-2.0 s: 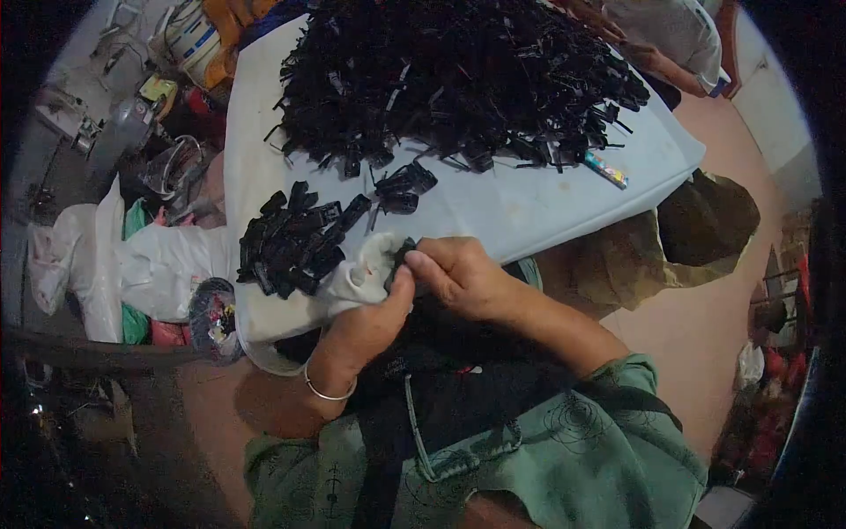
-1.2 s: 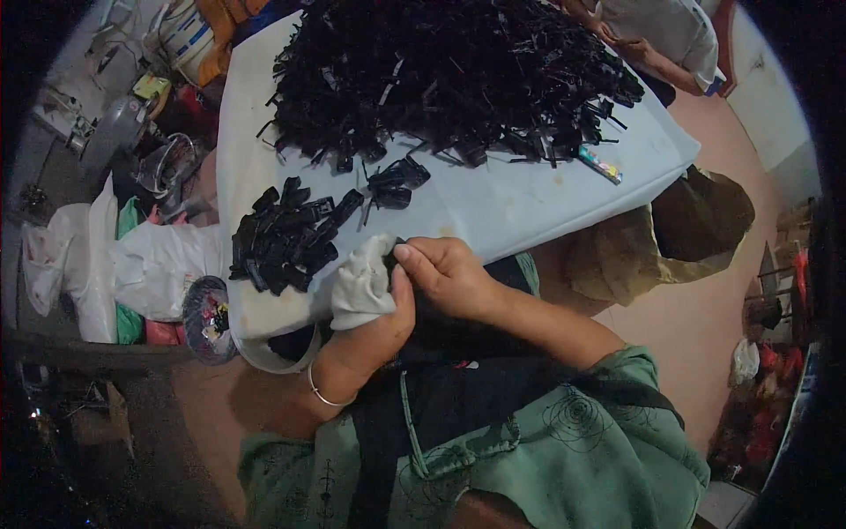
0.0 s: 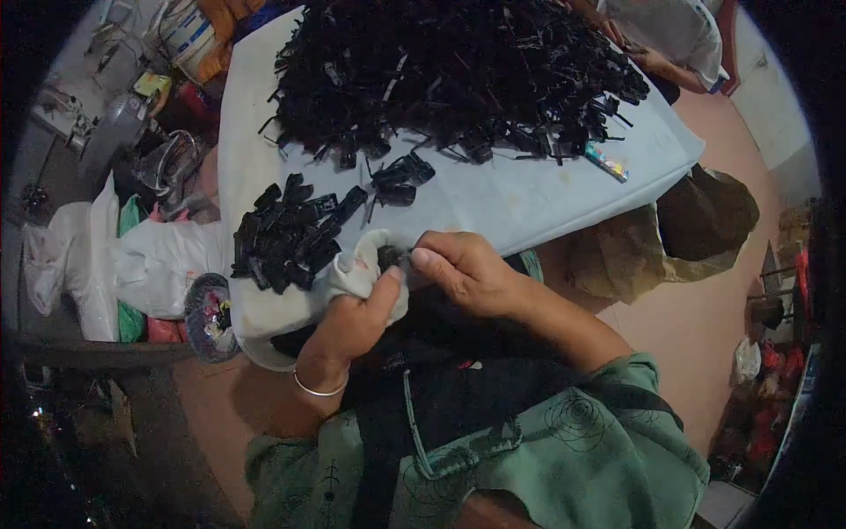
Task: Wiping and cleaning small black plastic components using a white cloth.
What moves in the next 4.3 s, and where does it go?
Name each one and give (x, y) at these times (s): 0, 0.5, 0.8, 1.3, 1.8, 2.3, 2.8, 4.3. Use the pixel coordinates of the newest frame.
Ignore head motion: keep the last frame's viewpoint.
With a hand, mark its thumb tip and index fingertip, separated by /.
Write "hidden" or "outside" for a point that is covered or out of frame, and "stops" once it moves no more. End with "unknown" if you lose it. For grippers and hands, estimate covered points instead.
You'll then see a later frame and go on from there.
white cloth: (357, 271) (350, 272) (308, 244) (329, 191) (365, 214) (344, 217) (293, 220) (356, 288)
black plastic part: (395, 194) (395, 194) (399, 200) (422, 184) (410, 202) (394, 213) (338, 204) (392, 266)
black plastic part: (412, 168) (412, 168) (412, 168) (425, 168) (414, 186) (403, 204) (392, 222) (427, 173)
left hand: (396, 275)/(395, 244) (381, 266)/(374, 233) (339, 226)/(335, 187) (393, 182)/(386, 161) (410, 216)/(404, 192) (389, 216)/(389, 190) (329, 210)/(325, 174) (399, 274)/(391, 250)
right hand: (414, 258)/(426, 273) (390, 254)/(405, 261) (415, 215)/(422, 194) (438, 194)/(442, 182) (417, 212)/(417, 196) (417, 244)/(418, 223) (408, 231)/(412, 219) (400, 263)/(414, 274)

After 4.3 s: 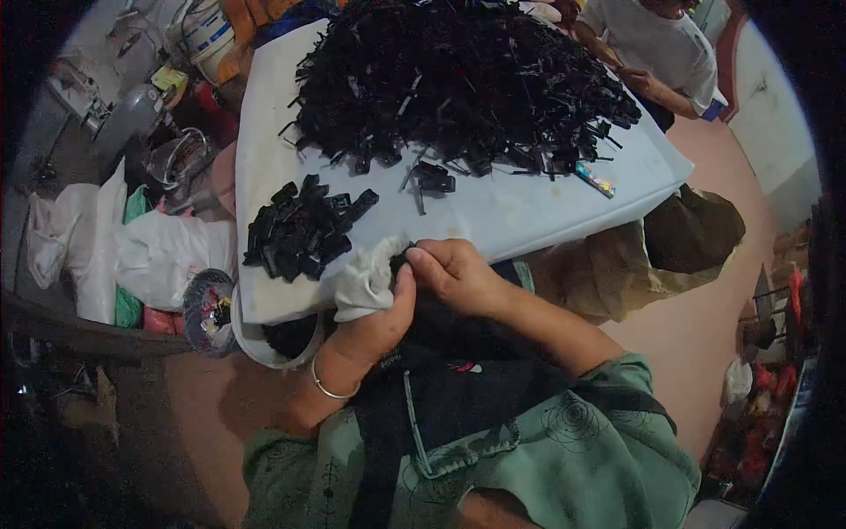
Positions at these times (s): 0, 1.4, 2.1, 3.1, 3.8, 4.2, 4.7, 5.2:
white cloth: (365, 280) (376, 285) (369, 268) (305, 228) (371, 244) (371, 267) (357, 243) (376, 255)
black plastic part: (434, 183) (434, 183) (434, 183) (442, 181) (418, 230) (414, 248) (385, 227) (407, 246)
left hand: (405, 271)/(400, 248) (412, 274)/(401, 255) (405, 267)/(410, 242) (337, 216)/(335, 173) (412, 244)/(414, 233) (417, 259)/(413, 235) (393, 237)/(390, 214) (410, 258)/(412, 234)
right hand: (407, 259)/(419, 273) (412, 259)/(408, 280) (416, 268)/(418, 268) (454, 200)/(457, 181) (422, 245)/(435, 241) (422, 248)/(430, 260) (431, 254)/(433, 245) (422, 251)/(432, 262)

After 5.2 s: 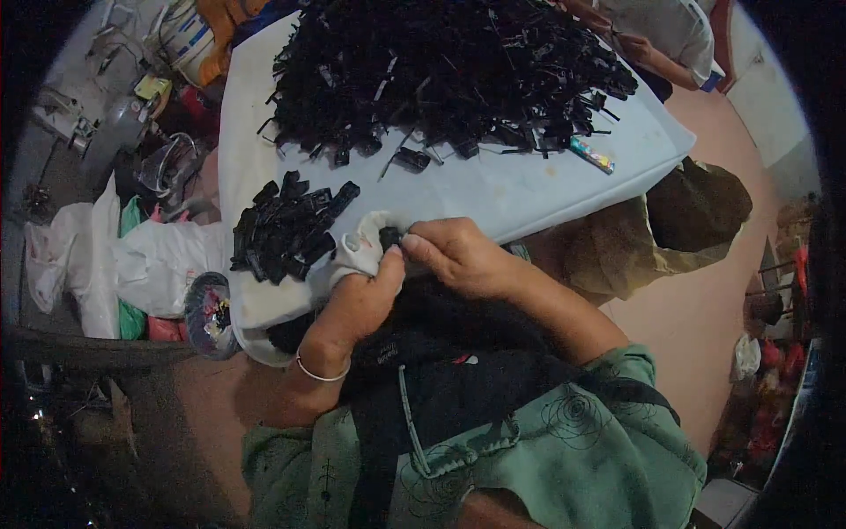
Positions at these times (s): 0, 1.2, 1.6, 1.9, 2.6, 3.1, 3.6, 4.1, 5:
white cloth: (360, 250) (359, 225) (369, 245) (370, 255) (344, 246) (363, 252) (305, 224) (355, 235) (372, 265)
black plastic part: (411, 160) (410, 208) (415, 232) (417, 237) (376, 227) (395, 241) hidden hidden hidden
black plastic part: hidden (405, 153) (405, 153) (405, 153) (405, 153) (405, 153) (405, 153) (398, 208) (408, 243)
left hand: (395, 250)/(396, 225) (393, 228)/(394, 203) (416, 245)/(412, 227) (418, 254)/(414, 233) (389, 235)/(384, 210) (402, 253)/(405, 227) (330, 214)/(340, 180) (401, 223)/(389, 205) (418, 251)/(409, 233)
right hand: (407, 242)/(419, 252) (416, 269)/(421, 246) (430, 235)/(441, 239) (421, 240)/(429, 252) (428, 258)/(425, 247) (417, 248)/(424, 257) (425, 180)/(441, 179) (427, 232)/(431, 241) (412, 242)/(420, 257)

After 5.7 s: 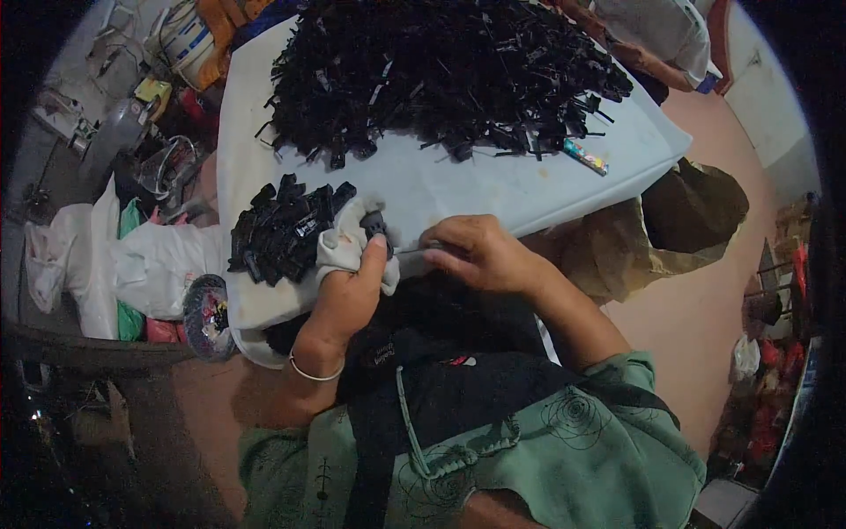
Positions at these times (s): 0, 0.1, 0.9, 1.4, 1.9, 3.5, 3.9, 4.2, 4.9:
white cloth: (344, 245) (347, 242) (367, 268) (311, 212) (213, 278) (338, 122) (315, 124) (290, 201) (330, 241)
small pile of black plastic parts: (282, 230) (282, 230) (282, 230) (239, 251) hidden hidden hidden hidden hidden
black plastic part: (374, 226) (380, 228) (399, 244) hidden hidden hidden hidden hidden hidden
black plastic part: hidden hidden hidden hidden hidden (369, 191) (369, 191) (397, 227) (421, 208)
left hand: (384, 237)/(383, 206) (384, 240)/(384, 210) (405, 261)/(400, 236) (336, 201)/(334, 192) (230, 259)/(228, 256) (396, 115)/(380, 91) (365, 129)/(369, 102) (331, 189)/(336, 174) (367, 236)/(371, 209)
right hand: (431, 258)/(427, 245) (431, 256)/(428, 243) (409, 250)/(419, 258) (432, 227)/(445, 228) (441, 222)/(449, 223) (422, 237)/(433, 235) (456, 199)/(468, 197) (414, 230)/(431, 213) (433, 223)/(443, 206)

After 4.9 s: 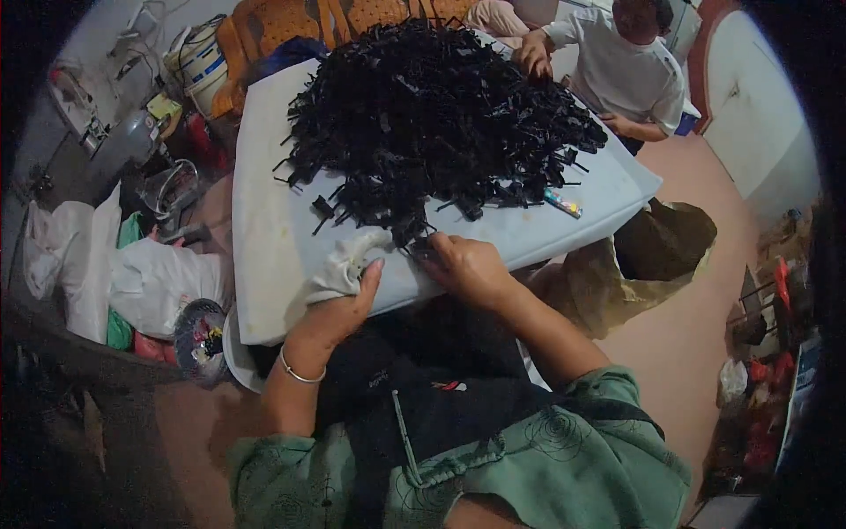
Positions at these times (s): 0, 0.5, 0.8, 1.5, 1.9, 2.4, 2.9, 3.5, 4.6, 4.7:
white cloth: (344, 267) (340, 254) (379, 258) (367, 266) (353, 320) (379, 337) (363, 300) (365, 282) (362, 314) (361, 309)
black plastic part: (420, 247) (418, 240) (422, 254) hidden hidden (458, 319) (405, 285) (401, 270) (390, 291) (388, 290)
left hand: (376, 265)/(381, 242) (372, 251)/(373, 232) (413, 266)/(418, 237) (398, 264)/(403, 244) (382, 313)/(386, 301) (413, 336)/(416, 314) (408, 303)/(401, 281) (395, 278)/(394, 263) (395, 303)/(387, 282) (395, 300)/(385, 278)
right hand: (430, 260)/(439, 246) (446, 246)/(447, 235) (440, 264)/(438, 255) (468, 285)/(469, 275) (448, 337)/(452, 336) (464, 333)/(475, 320) (420, 300)/(415, 297) (404, 303)/(414, 291) (394, 286)/(397, 302) (394, 287)/(397, 301)

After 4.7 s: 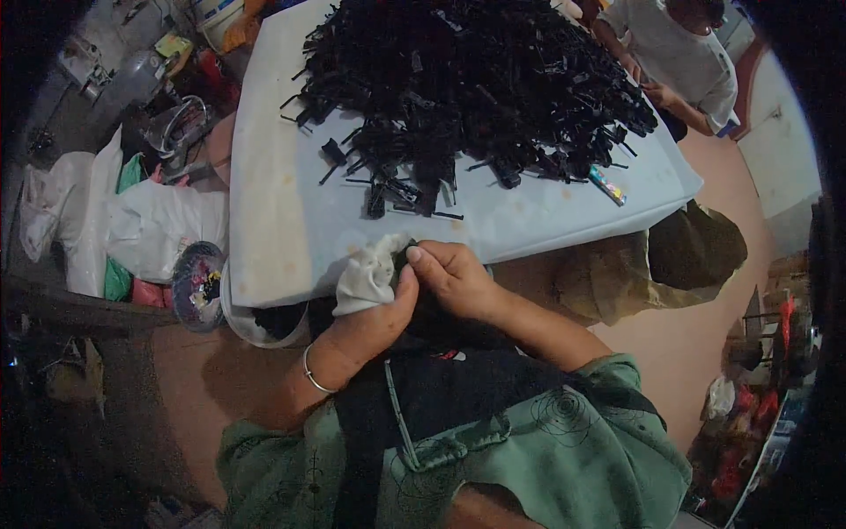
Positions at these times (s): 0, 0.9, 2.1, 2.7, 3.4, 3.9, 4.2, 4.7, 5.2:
white cloth: (369, 276) (365, 267) (369, 260) (362, 266) (365, 262) (342, 268) (289, 243) (367, 248) (374, 265)
black plastic part: (402, 258) (396, 255) (284, 232) stops
black plastic part: (427, 200) (427, 200) (415, 246) (404, 247) (398, 247) (378, 247) (349, 239) (296, 225) (296, 225)
black plastic part: (403, 193) (403, 193) (403, 193) (403, 193) (403, 193) (403, 193) (408, 193) (416, 233) (416, 242)
left hand: (408, 269)/(400, 243) (401, 271)/(399, 251) (421, 262)/(420, 246) (408, 261)/(403, 235) (404, 263)/(411, 240) (363, 259)/(359, 237) (324, 223)/(324, 183) (407, 244)/(407, 221) (415, 258)/(413, 230)
right hand: (409, 254)/(411, 268) (411, 265)/(421, 274) (424, 243)/(433, 255) (416, 249)/(420, 264) (417, 259)/(426, 264) (395, 250)/(404, 258) (420, 213)/(432, 197) (416, 269)/(427, 251) (415, 246)/(423, 264)

